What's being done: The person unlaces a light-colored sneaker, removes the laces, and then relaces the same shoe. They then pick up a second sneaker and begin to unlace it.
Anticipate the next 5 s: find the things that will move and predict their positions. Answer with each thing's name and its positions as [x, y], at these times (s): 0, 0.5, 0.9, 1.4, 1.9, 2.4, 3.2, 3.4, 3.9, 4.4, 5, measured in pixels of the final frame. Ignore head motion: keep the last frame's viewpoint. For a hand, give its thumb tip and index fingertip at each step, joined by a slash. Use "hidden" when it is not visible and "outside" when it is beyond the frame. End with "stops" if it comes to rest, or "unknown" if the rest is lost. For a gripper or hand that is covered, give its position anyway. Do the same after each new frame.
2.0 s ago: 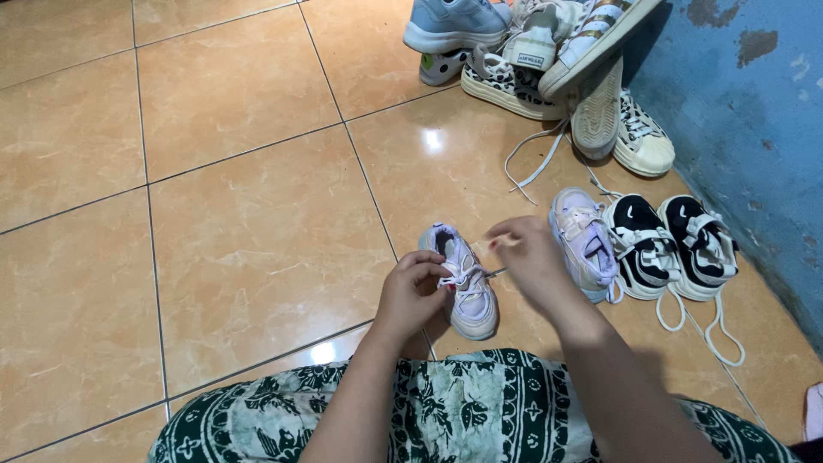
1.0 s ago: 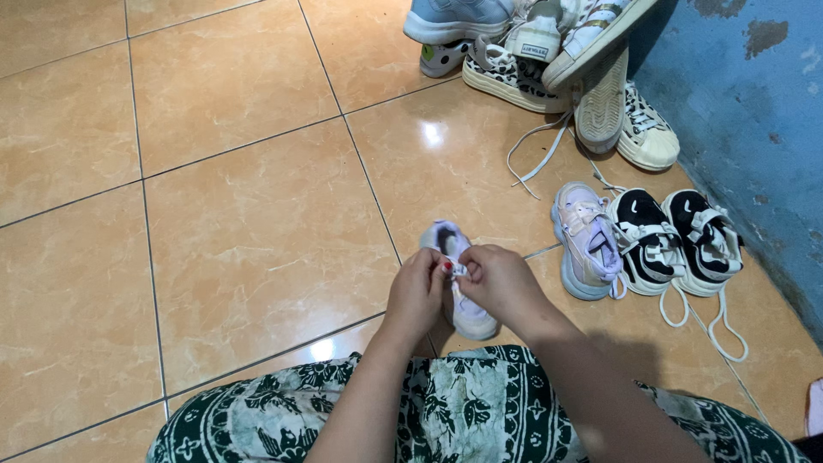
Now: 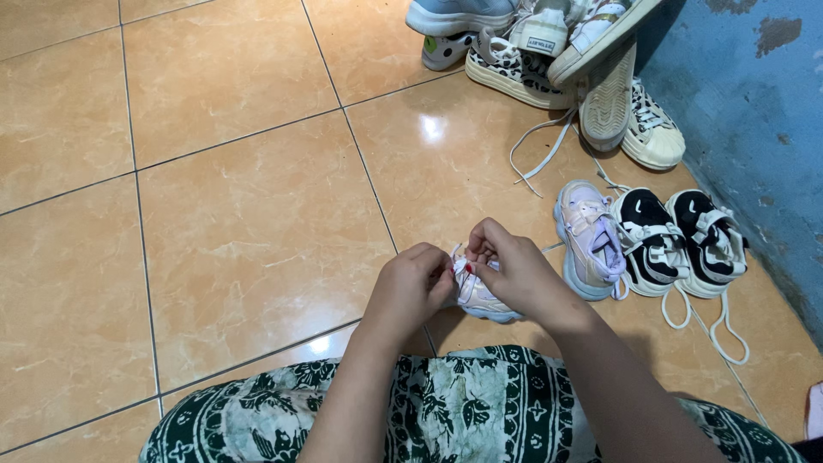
small lavender sneaker with laces: [473, 283] [471, 289] [462, 289] [464, 289] [460, 285] [456, 281] [455, 277] [454, 274] [455, 272] [454, 286] [457, 288]
left hand: [448, 276]/[444, 270] [460, 285]/[461, 275] [465, 300]/[463, 293] [456, 283]/[451, 273] [460, 283]/[460, 267] [454, 284]/[459, 264] [454, 282]/[452, 268] [442, 270]/[435, 262] [444, 283]/[445, 248] [442, 285]/[443, 272] [440, 286]/[443, 273]
right hand: [471, 267]/[474, 251] [478, 280]/[469, 271] [478, 291]/[471, 281] [465, 279]/[465, 272] [466, 270]/[471, 266] [467, 274]/[464, 265] [467, 262]/[463, 258] [488, 249]/[481, 242] [479, 265]/[456, 242] [474, 281]/[459, 261] [470, 281]/[464, 269]

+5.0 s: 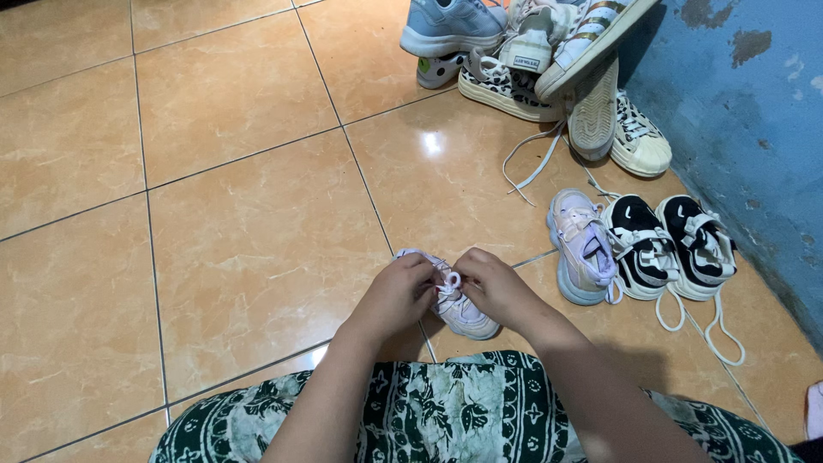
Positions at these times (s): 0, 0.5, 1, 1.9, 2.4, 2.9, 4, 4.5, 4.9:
small lavender sneaker with laces: [450, 296] [451, 301] [450, 304] [442, 299] [439, 302] [447, 291] [445, 273] [448, 275] [464, 293]
left hand: [433, 294]/[435, 281] [436, 285]/[437, 276] [436, 307]/[442, 286] [429, 287]/[426, 285] [429, 306]/[426, 287] [427, 305]/[432, 267] [427, 296]/[424, 286] [427, 291]/[423, 281] [454, 315]/[442, 283]
right hand: [463, 288]/[457, 277] [467, 294]/[459, 285] [455, 303]/[453, 294] [447, 296]/[445, 287] [442, 293]/[446, 288] [459, 274]/[463, 269] [465, 282]/[448, 266] [463, 274]/[460, 268] [471, 270]/[467, 263]

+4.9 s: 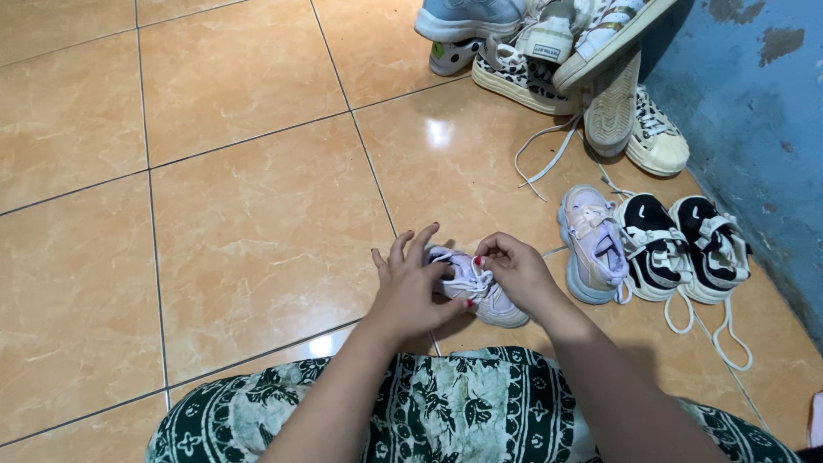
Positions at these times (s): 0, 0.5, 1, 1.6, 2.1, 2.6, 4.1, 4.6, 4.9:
small lavender sneaker with laces: [473, 286] [468, 281] [464, 279] [462, 277] [458, 272] [455, 274] stops
left hand: [463, 308]/[451, 275] [454, 290]/[452, 275] [446, 275]/[444, 269] [452, 280]/[457, 270] [449, 275]/[449, 270] [445, 278]/[443, 268] [396, 236]/[394, 224] [416, 251]/[415, 244] [354, 224]/[350, 224]
right hand: [480, 262]/[477, 255] [487, 268]/[473, 260] [478, 267]/[471, 266] [481, 257]/[477, 251] [482, 252]/[471, 244] [465, 278]/[462, 265] [462, 268]/[460, 265] [458, 286]/[459, 267] [460, 285]/[460, 272]

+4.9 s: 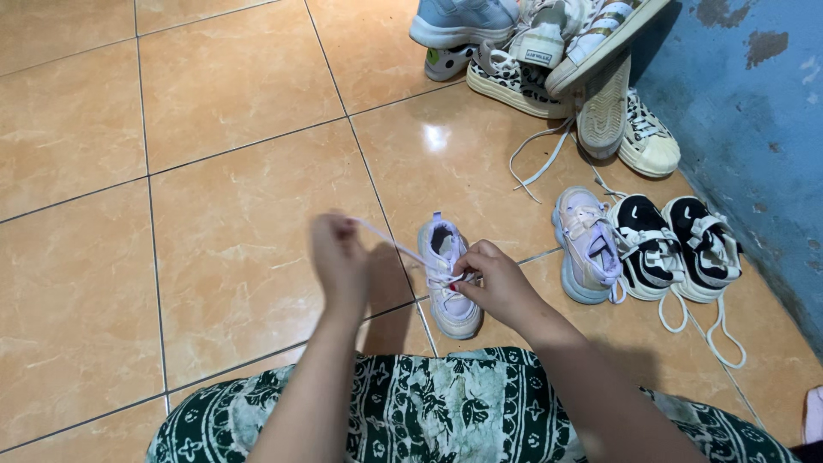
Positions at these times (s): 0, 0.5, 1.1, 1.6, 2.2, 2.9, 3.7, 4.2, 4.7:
small lavender sneaker with laces: [449, 278] [449, 278] [452, 280] [451, 281] [450, 282] [452, 281] [445, 291] [446, 295] [451, 295]
left hand: [351, 227]/[346, 227] [433, 291]/[445, 265] [456, 295]/[451, 274] [455, 299]/[444, 266] [454, 297]/[440, 268] [446, 277]/[447, 270] [425, 275]/[448, 261] [435, 284]/[437, 286] [449, 282]/[445, 277]
right hand: [457, 287]/[457, 273] [460, 281]/[460, 272] [470, 267]/[468, 259] [478, 269]/[477, 264] [479, 282]/[476, 276] [488, 274]/[477, 264] [465, 284]/[444, 269] [469, 281]/[460, 272] [460, 280]/[467, 269]

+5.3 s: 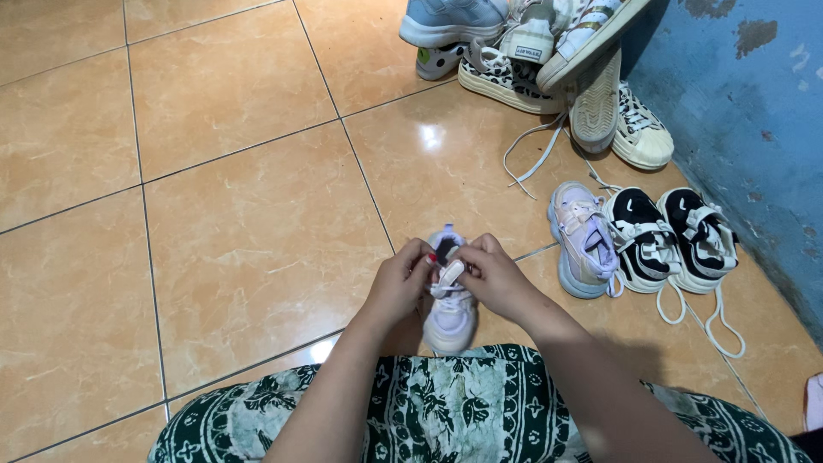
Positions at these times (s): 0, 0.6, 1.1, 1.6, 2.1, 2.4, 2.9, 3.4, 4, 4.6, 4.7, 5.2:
small lavender sneaker with laces: [449, 293] [453, 292] [452, 292] [448, 293] [447, 289] [443, 287] [442, 274] [436, 270] stops
left hand: [433, 263]/[434, 264] [439, 302]/[448, 286] [446, 294]/[444, 276] [442, 281]/[437, 275] [437, 276]/[435, 274] [436, 272]/[436, 269] [426, 261]/[425, 260] [424, 259]/[422, 259] [423, 256]/[422, 256] [425, 272]/[420, 262] [431, 276]/[415, 265] [402, 248]/[406, 244]
right hand: [458, 279]/[451, 260] [459, 301]/[456, 287] [472, 280]/[473, 278] [466, 279]/[462, 283] [472, 269]/[469, 280] [463, 267]/[460, 276] [501, 229]/[495, 232] [469, 245]/[462, 251] [489, 240]/[515, 218] [452, 275]/[457, 257] [462, 275]/[456, 254] [456, 278]/[452, 266]

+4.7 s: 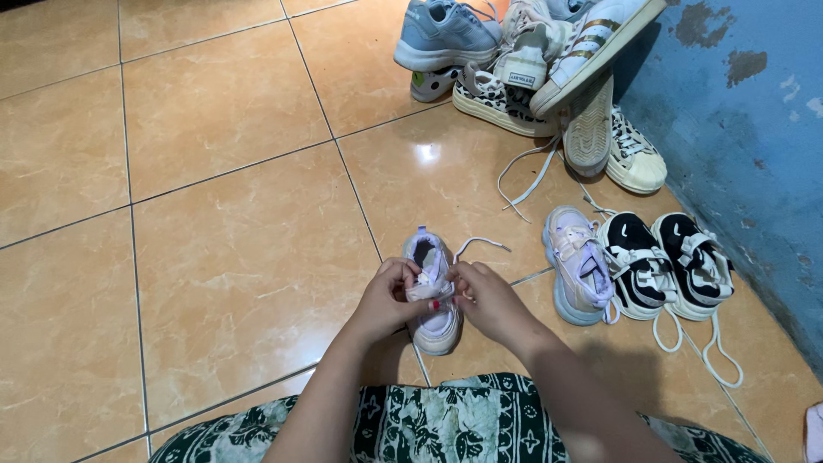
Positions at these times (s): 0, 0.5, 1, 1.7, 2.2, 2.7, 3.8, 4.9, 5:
small lavender sneaker with laces: [432, 295] [432, 293] [434, 291] [436, 291] [451, 294] stops
left hand: [424, 302]/[408, 291] [395, 272]/[399, 268] [404, 280]/[397, 276] [409, 278]/[399, 260] [436, 315]/[436, 306] [434, 300]/[425, 278] [433, 307]/[426, 292] [433, 302]/[435, 302] [430, 297]/[438, 297]
right hand: [456, 301]/[451, 280] [450, 306]/[446, 292] [458, 297]/[455, 287] [440, 297]/[437, 283] [456, 284]/[451, 276] [456, 291]/[447, 267] [507, 256]/[515, 242] [466, 294]/[466, 285] [466, 295]/[467, 286]

